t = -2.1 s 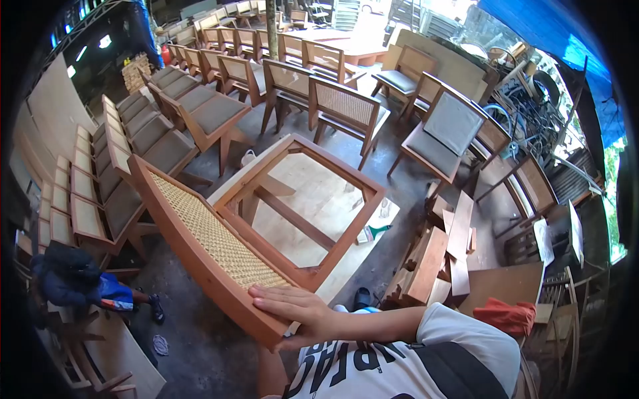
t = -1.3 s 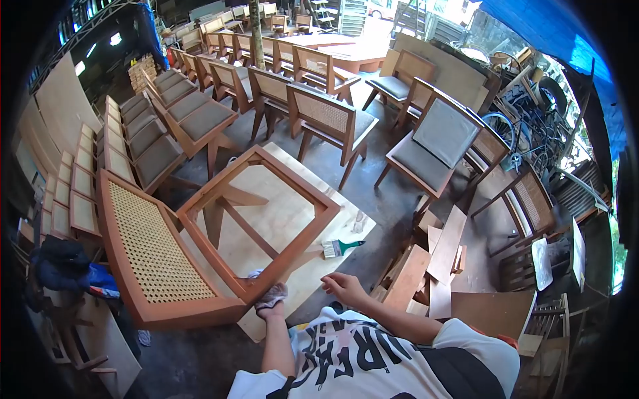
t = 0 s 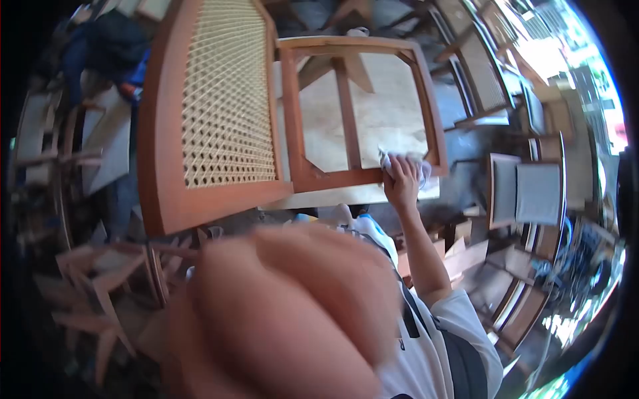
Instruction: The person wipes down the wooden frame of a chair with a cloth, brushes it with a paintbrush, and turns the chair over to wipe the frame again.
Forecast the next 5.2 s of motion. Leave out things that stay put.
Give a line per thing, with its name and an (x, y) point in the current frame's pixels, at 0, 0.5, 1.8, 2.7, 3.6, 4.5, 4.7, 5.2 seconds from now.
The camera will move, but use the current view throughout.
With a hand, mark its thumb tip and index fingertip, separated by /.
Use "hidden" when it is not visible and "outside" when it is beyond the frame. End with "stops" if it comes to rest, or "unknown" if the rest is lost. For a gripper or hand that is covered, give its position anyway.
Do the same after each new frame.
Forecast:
wooden chair with cane back and open seat frame: (293, 125) (293, 125) (293, 125) (293, 125) (293, 125) (297, 100) (293, 94) (282, 109)
white cloth: (404, 168) (408, 169) (408, 166) (416, 165) (480, 163) (441, 155) (433, 109) (433, 118)
left hand: (352, 377)/(343, 391) (587, 300)/(591, 306) unknown
right hand: (390, 171)/(395, 155) (392, 177)/(392, 161) (399, 177)/(394, 160) (406, 178)/(404, 161) (469, 169)/(468, 165) (435, 148)/(446, 145) (427, 105)/(436, 108) (423, 107)/(435, 106)

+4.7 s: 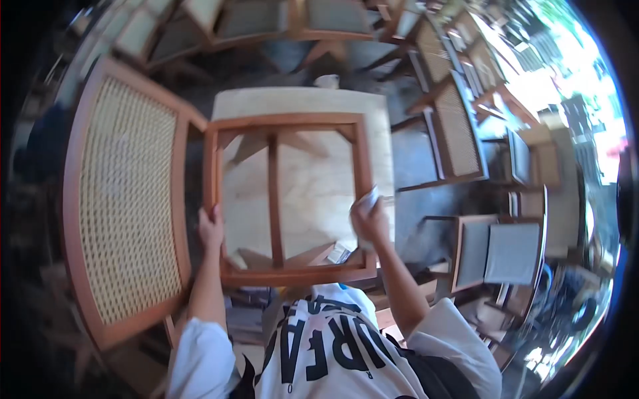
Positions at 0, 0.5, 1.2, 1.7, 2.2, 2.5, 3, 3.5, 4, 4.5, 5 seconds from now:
white cloth: (366, 207) (366, 217) (365, 181) (365, 194) (366, 206) (362, 169) (362, 167) (359, 140) (358, 131) (217, 147) (214, 157)
right hand: (357, 206)/(372, 203) (354, 206)/(372, 200) (355, 174)/(371, 174) (355, 185)/(372, 184) (356, 197)/(374, 194) (353, 168)/(370, 168) (354, 164)/(371, 164) (352, 140)/(368, 143) (347, 131)/(365, 126) (201, 160)/(202, 140) (213, 170)/(211, 148)

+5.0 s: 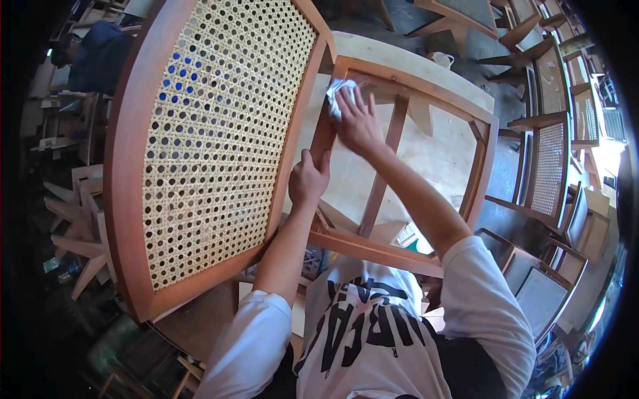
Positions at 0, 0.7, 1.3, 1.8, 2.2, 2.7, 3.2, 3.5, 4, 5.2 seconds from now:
wooden chair with cane back and open seat frame: (321, 140) (318, 153) (312, 171) (327, 147) (335, 121) (318, 134) (319, 133) (321, 131) stops
white cloth: (342, 98) (318, 161) (371, 261) (436, 285) (459, 259) (480, 196) (492, 167) (473, 236) (484, 194) (479, 101)
left hand: (328, 154)/(311, 161) (316, 188)/(309, 175) (272, 269)/(270, 268) (333, 214)/(330, 200) (335, 153)/(307, 141) (335, 149)/(310, 141) (335, 149)/(309, 143) (336, 150)/(312, 144) (337, 150)/(314, 144) (338, 150)/(315, 149)
right hand: (337, 112)/(342, 87) (311, 172)/(312, 150) (340, 257)/(345, 240) (418, 273)/(435, 262) (452, 259)/(470, 258) (474, 198)/(488, 196) (490, 164)/(484, 165) (471, 221)/(468, 217) (477, 187)/(486, 179) (459, 86)/(472, 86)

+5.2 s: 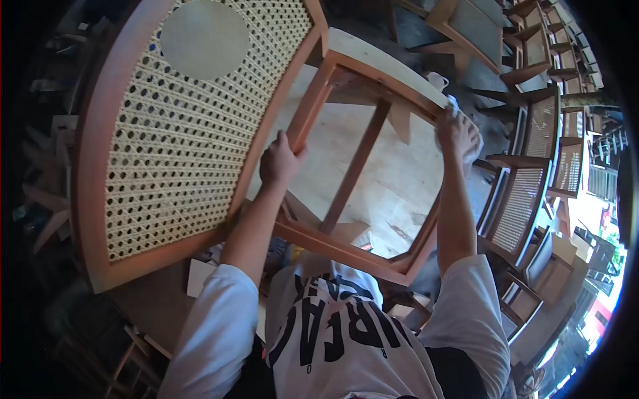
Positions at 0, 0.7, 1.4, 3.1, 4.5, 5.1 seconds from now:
wooden chair with cane back and open seat frame: (300, 125) (296, 131) (286, 156) stops
white cloth: (461, 128) (316, 17) (69, 113) hidden (100, 250) (151, 232)
left hand: (305, 146)/(284, 141) (305, 146)/(283, 140) (334, 232)/(331, 225) (212, 239)/(213, 241) (111, 285)/(118, 251) (141, 229)/(151, 213)
right hand: (444, 109)/(458, 112) outside (58, 158)/(69, 128) (75, 281)/(88, 265) (205, 284)/(194, 260) (314, 284)/(317, 282)

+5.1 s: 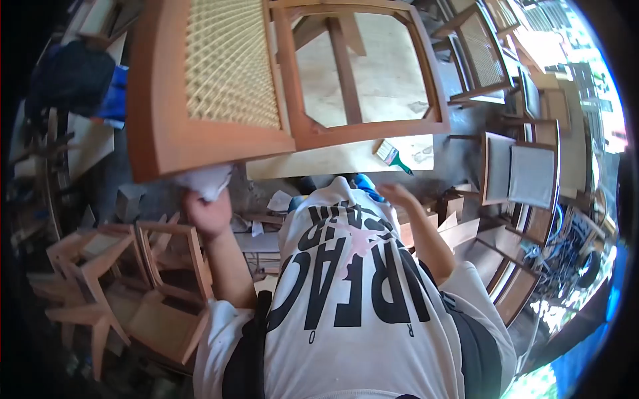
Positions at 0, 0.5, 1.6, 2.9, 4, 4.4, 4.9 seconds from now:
wooden chair with cane back and open seat frame: (290, 75) (290, 75) (355, 52) (286, 64) (303, 54) (354, 53) (413, 50)
white cloth: (205, 182) (254, 171) (429, 110) (419, 34) (410, 143) (441, 138) (409, 159)
left hand: (190, 186)/(198, 156) (236, 161)/(239, 157) (435, 133)/(432, 112) (301, 80)/(280, 85) (352, 123)/(346, 117) (374, 117)/(370, 113) (384, 156)/(373, 163)
right hand: (379, 190)/(379, 190) (401, 177)/(399, 174) (447, 126)/(445, 111) (414, 33)/(419, 32) (433, 150)/(417, 133) (452, 139)/(441, 122) (413, 139)/(397, 134)

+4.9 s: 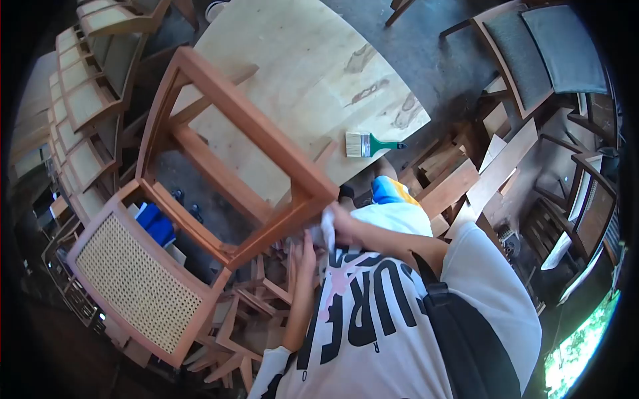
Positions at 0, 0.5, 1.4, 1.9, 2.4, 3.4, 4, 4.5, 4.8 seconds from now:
wooden chair with cane back and open seat frame: (183, 221) (195, 203) (204, 232) (204, 233) (196, 224) (194, 223) (192, 222) (182, 241) (182, 241)
white cloth: (327, 229) (245, 286) (190, 207) (189, 208) (186, 207) (186, 206) (183, 208) (256, 260) (245, 299)
green-handled paintbrush: (371, 146) (367, 143) (282, 136) (272, 164) (207, 116) (205, 119) (330, 79) (204, 220) (188, 285)
left hand: (307, 230)/(310, 231) (227, 270)/(229, 254) (181, 211)/(178, 214) (181, 215)/(178, 218) (180, 213)/(177, 215) (178, 213)/(175, 215) (177, 214)/(177, 215) (256, 268)/(255, 260) (232, 308)/(234, 303)
right hand: (323, 194)/(303, 203) (388, 144)/(384, 129) (303, 150)/(302, 144) (281, 162)/(284, 152) (213, 125)/(222, 118) (213, 128)/(217, 117) (325, 115)/(333, 105) (226, 241)/(212, 202) (190, 292)/(177, 276)

